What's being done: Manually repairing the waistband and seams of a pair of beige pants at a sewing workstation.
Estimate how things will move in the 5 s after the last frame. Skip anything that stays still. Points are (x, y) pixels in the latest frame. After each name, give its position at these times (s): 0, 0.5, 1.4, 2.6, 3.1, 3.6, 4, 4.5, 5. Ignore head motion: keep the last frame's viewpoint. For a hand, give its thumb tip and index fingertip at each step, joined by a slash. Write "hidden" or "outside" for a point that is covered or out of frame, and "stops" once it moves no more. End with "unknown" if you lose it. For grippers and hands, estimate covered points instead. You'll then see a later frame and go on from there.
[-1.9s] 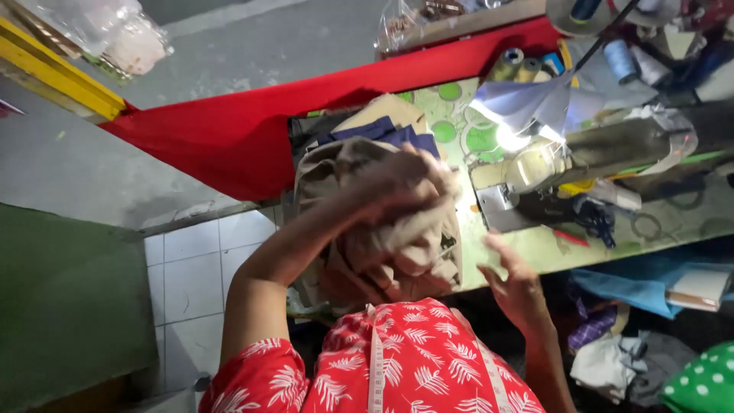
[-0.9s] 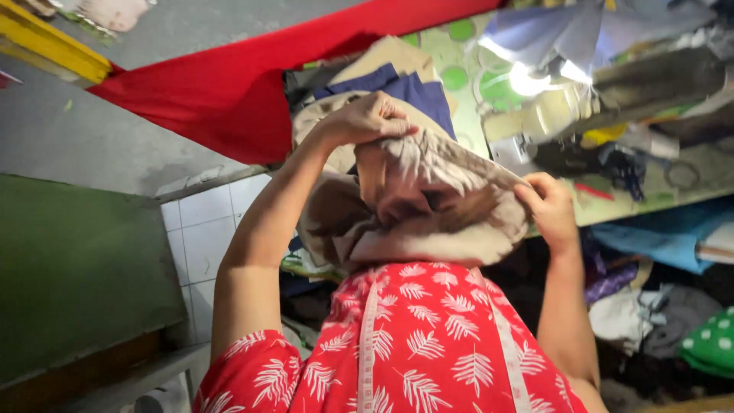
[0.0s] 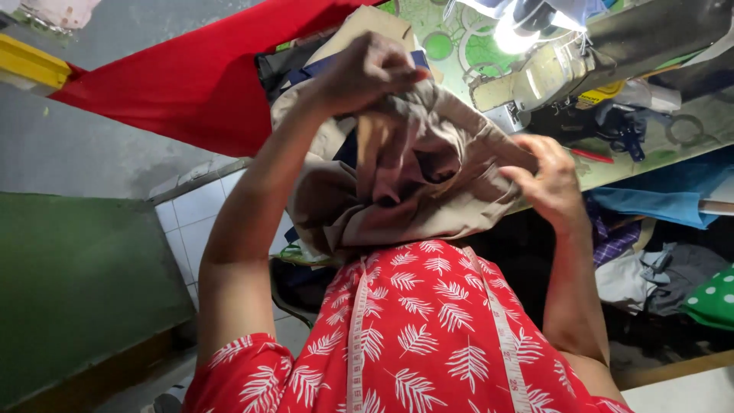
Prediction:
beige pants: (396, 172) (410, 179) (386, 157) (381, 147) (369, 135) (381, 122) (389, 124) (406, 111) (399, 115)
red seam ripper: (592, 156) (592, 156) (592, 156) (592, 156) (592, 156) (592, 156) (592, 156) (584, 150) (574, 147)
left hand: (428, 76)/(392, 90) (399, 180)/(425, 165) (345, 81)/(362, 55) (392, 104)/(397, 101) (401, 115)/(407, 113) (439, 106)/(433, 90) (456, 131)/(469, 109) (455, 141)/(463, 111) (461, 149)/(467, 110)
right hand: (503, 170)/(511, 142) (550, 207)/(575, 180) (441, 222)/(435, 211) (426, 218)/(420, 208) (432, 124)/(430, 120) (481, 116)/(482, 115) (491, 145)/(493, 134) (581, 154)/(590, 142) (570, 152)/(577, 149)

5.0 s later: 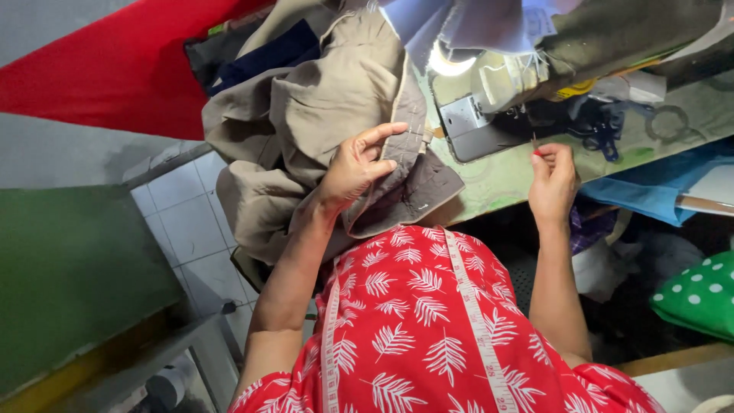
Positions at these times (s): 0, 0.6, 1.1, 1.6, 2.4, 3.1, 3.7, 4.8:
beige pants: (327, 132) (317, 138) (310, 139) stops
red seam ripper: (537, 151) (423, 159) (407, 158) stops
left hand: (400, 168)/(406, 125) (397, 157)/(386, 115) (392, 158)/(378, 119) (390, 156)/(379, 119) (389, 157)/(381, 126) (391, 162)/(385, 134) stops
right hand: (534, 155)/(541, 152) (426, 166)/(423, 158) (410, 165)/(408, 156) stops

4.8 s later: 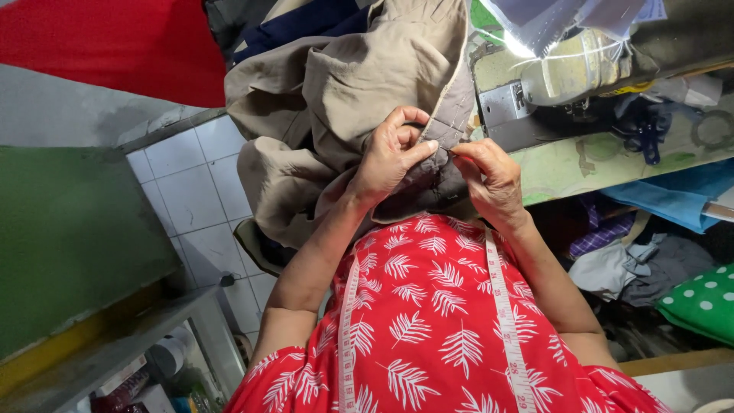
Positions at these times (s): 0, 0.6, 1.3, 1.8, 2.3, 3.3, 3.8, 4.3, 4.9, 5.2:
red seam ripper: (454, 153) (453, 155) (459, 144) (464, 136) (477, 154) (478, 154) (479, 154) (480, 154) (467, 146) (461, 140)
left hand: (435, 145)/(427, 120) (441, 149)/(431, 125) (448, 131)/(434, 107) (436, 130)/(443, 105) (442, 132)/(446, 107) (439, 135)/(443, 110) (441, 130)/(446, 106) (441, 134)/(446, 112) (445, 134)/(447, 110) (448, 132)/(449, 107)
right hand: (458, 155)/(452, 150) (453, 158)/(451, 157) (455, 144)/(453, 144) (465, 138)/(462, 131) (457, 140)/(452, 137) (459, 141)/(453, 138) stops

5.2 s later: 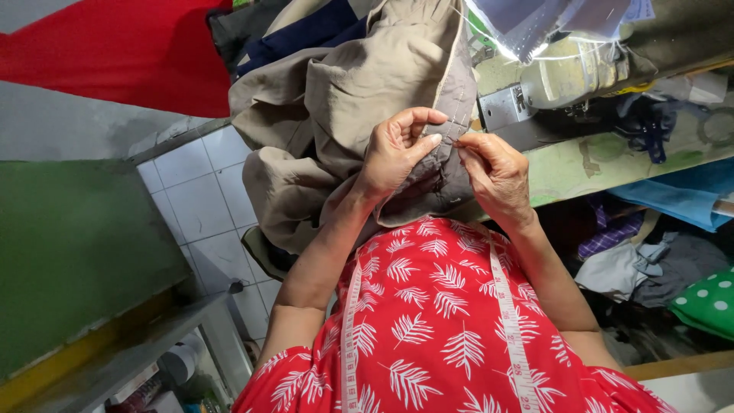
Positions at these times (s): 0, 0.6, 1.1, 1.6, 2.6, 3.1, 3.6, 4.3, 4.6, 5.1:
left hand: (447, 137)/(447, 113) (442, 137)/(445, 116) (441, 137)/(445, 115) (443, 138)/(449, 119) (438, 140)/(446, 123) (441, 143)/(444, 122) (445, 141)/(441, 120) (436, 128)/(426, 120) (429, 122)/(421, 115) (421, 120)/(414, 117)
right hand: (463, 144)/(457, 142) (462, 143)/(457, 140) (461, 143)/(456, 140) (461, 144)/(454, 140) (464, 146)/(454, 143) (460, 146)/(456, 149) (459, 145)/(456, 143) (451, 127)/(448, 126) (438, 124)/(438, 124) (433, 120)/(431, 124)

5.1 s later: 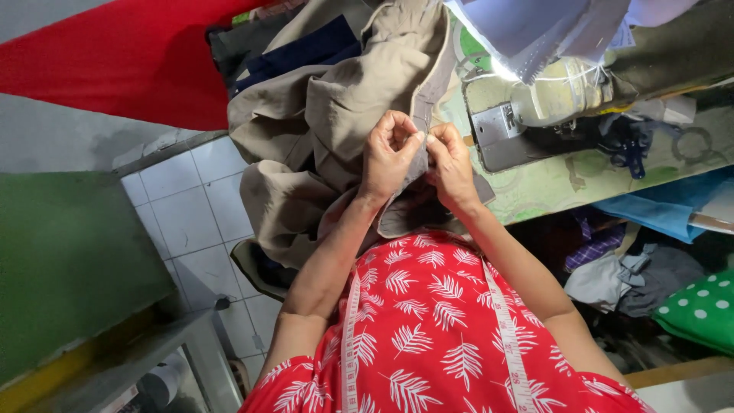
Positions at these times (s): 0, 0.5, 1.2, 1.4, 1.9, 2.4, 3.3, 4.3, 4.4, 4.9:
red seam ripper: hidden hidden (438, 139) (442, 140) (442, 145) (466, 145) (443, 142) (459, 143) stops
left hand: (419, 135)/(414, 132) (419, 151)/(415, 146) (421, 145)/(422, 124) (421, 144)/(422, 123) (422, 143)/(423, 123) (419, 142)/(423, 119) (410, 144)/(398, 128) (405, 138)/(406, 141) (406, 138)/(405, 141) (418, 145)/(417, 142)
right hand: (430, 135)/(428, 138) (467, 102)/(464, 101) (440, 144)/(435, 143) (442, 146)/(440, 145) (440, 147)/(440, 147) (440, 142)/(446, 130) (416, 142)/(417, 134) (431, 144)/(436, 136) (436, 140)/(441, 133) (436, 144)/(439, 144)

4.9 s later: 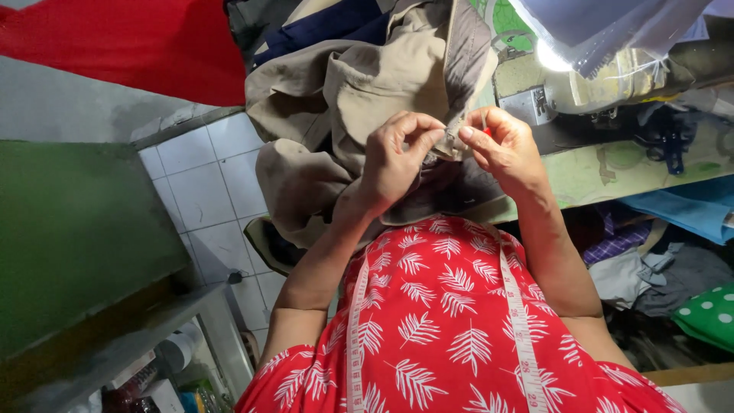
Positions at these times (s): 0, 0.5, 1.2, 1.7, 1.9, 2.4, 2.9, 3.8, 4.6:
beige pants: (361, 117) (359, 127) (362, 124) (366, 124) (364, 132) (369, 120) (364, 137) (387, 136) (376, 132)
red seam ripper: (486, 131) hidden hidden (507, 143) (510, 149) (517, 160) (523, 169) (529, 167) (479, 180)
left hand: (443, 129)/(442, 126) (451, 161)/(444, 146) (445, 163)/(437, 142) (448, 154)/(447, 123) (452, 168)/(444, 129) (408, 134)/(410, 129) (428, 162)/(440, 153) (456, 170)/(459, 154) (458, 159)/(458, 146)
right hand: (461, 129)/(464, 129) (463, 133)/(467, 143) (469, 131)/(476, 135) (479, 134)/(482, 123) (481, 110)/(457, 89) (483, 125)/(486, 129) (506, 152)/(513, 145) (505, 152)/(520, 141) (474, 181)/(469, 184)

